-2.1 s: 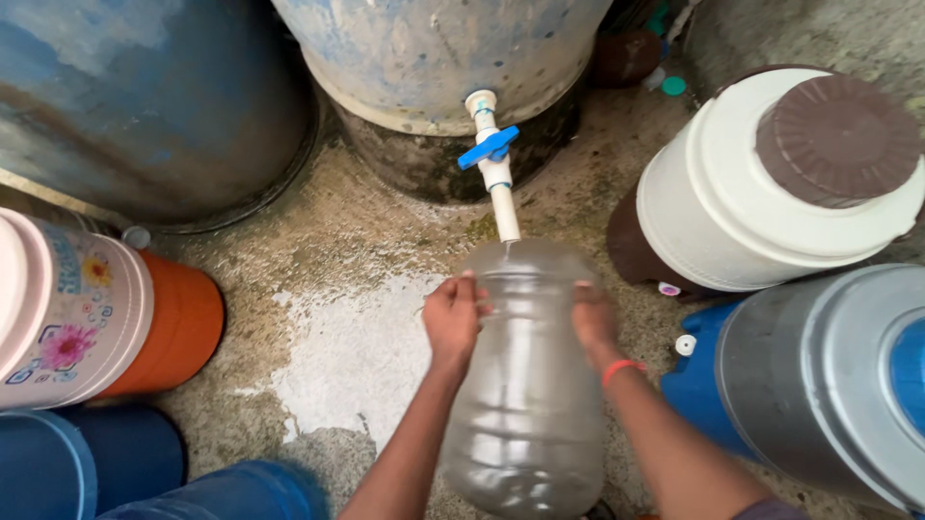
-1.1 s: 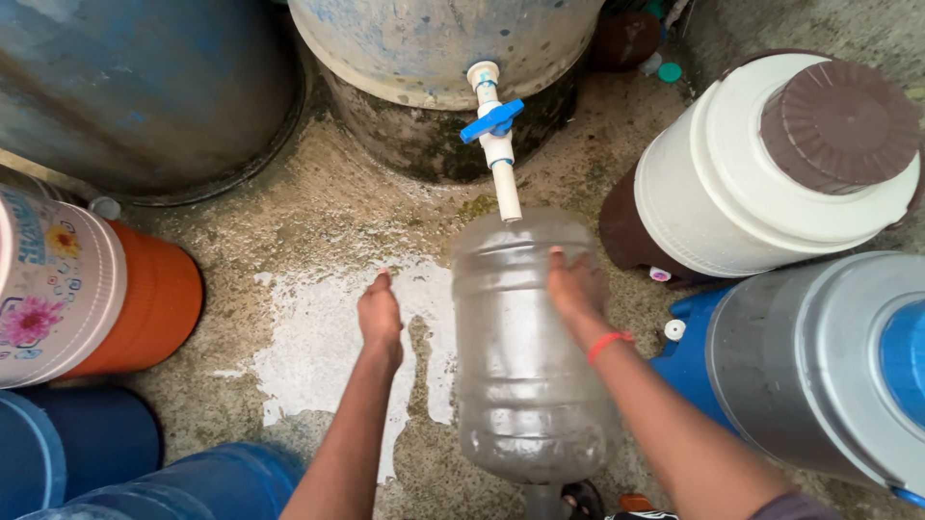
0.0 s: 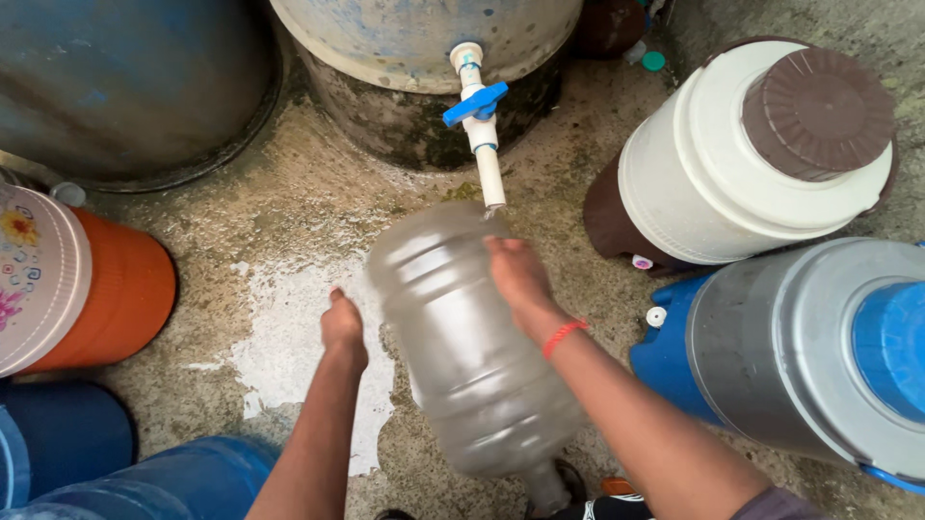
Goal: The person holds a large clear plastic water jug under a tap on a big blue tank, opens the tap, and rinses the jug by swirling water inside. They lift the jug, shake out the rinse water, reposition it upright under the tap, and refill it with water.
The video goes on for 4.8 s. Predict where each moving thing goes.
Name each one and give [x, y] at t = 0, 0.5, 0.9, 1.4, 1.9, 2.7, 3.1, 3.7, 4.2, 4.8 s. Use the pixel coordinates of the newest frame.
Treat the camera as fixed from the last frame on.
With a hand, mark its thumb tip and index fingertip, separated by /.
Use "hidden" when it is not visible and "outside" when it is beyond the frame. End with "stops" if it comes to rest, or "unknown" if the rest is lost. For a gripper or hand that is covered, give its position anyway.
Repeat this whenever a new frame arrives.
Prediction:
large clear plastic water jug: [474, 344] [505, 338] [445, 341] [522, 326] [511, 302] [514, 274] [471, 271] [507, 235] [408, 259] [431, 207]
left hand: [333, 288]/[346, 310] [344, 252]/[385, 262] [356, 290]/[376, 306] [401, 307]/[406, 320] [341, 279]/[368, 292] [390, 266]/[402, 285] [388, 283]/[375, 294] [375, 256]/[394, 268] [320, 287]/[332, 295] [330, 254]/[312, 257]
right hand: [489, 241]/[492, 258] [545, 246]/[561, 249] [517, 254]/[519, 264] [600, 270]/[592, 292] [599, 284]/[606, 305] [557, 243]/[579, 248] [513, 248]/[518, 239] [561, 232]/[584, 229] [483, 262]/[487, 263] [488, 259]/[515, 229]

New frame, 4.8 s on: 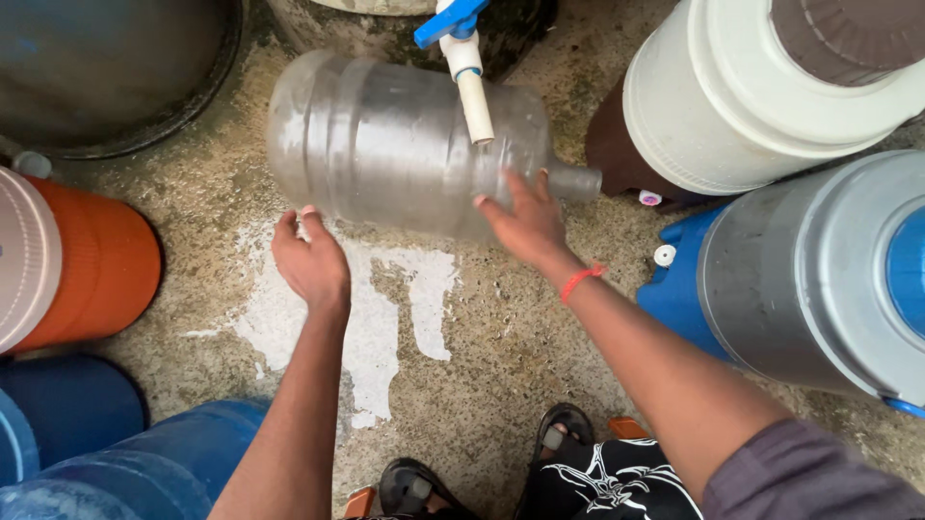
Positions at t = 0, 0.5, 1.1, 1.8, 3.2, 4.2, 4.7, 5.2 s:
large clear plastic water jug: [413, 147] [394, 220] [424, 252] [493, 241] [481, 257] [415, 269] [431, 323] [441, 394]
left hand: [307, 207]/[290, 212] [320, 206]/[278, 177] [284, 206]/[236, 212] [395, 233]/[361, 202] [380, 187]/[347, 220] [289, 274]/[287, 296] [307, 317]/[313, 385] [361, 376]/[349, 387]
right hand: [480, 201]/[509, 167] [509, 194]/[539, 176] [533, 163]/[528, 189] [459, 198]/[448, 194] [571, 192]/[599, 188] [556, 185]/[555, 202] [514, 194]/[512, 220] [434, 281]/[483, 216]

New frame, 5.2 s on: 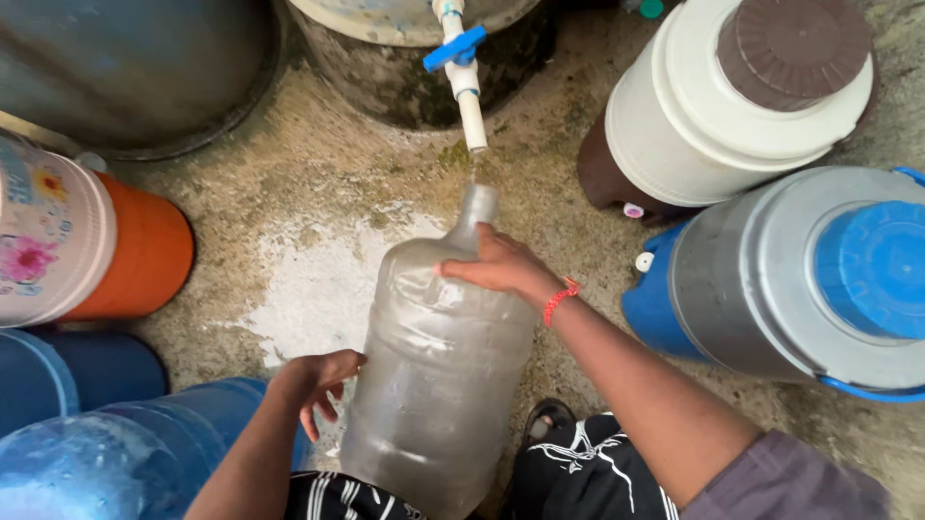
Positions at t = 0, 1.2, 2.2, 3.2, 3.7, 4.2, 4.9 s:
large clear plastic water jug: [438, 373] [442, 358] [448, 321] [426, 309] [437, 306] [451, 277] [456, 291]
blue plastic tap handle: [455, 49] [455, 49] [455, 49] hidden hidden [464, 64] [465, 70]
left hand: [367, 361]/[356, 375] [422, 261]/[429, 258] [492, 248]/[473, 225] [496, 241]/[477, 226] [496, 245]/[477, 229] [491, 247]/[473, 229] [470, 241]/[463, 231]
right hand: [436, 270]/[482, 219] [431, 179]/[441, 165] [483, 93]/[472, 107] [448, 75]/[529, 32] [443, 72]/[483, 35] [434, 80]/[477, 36] [460, 185]/[488, 142]

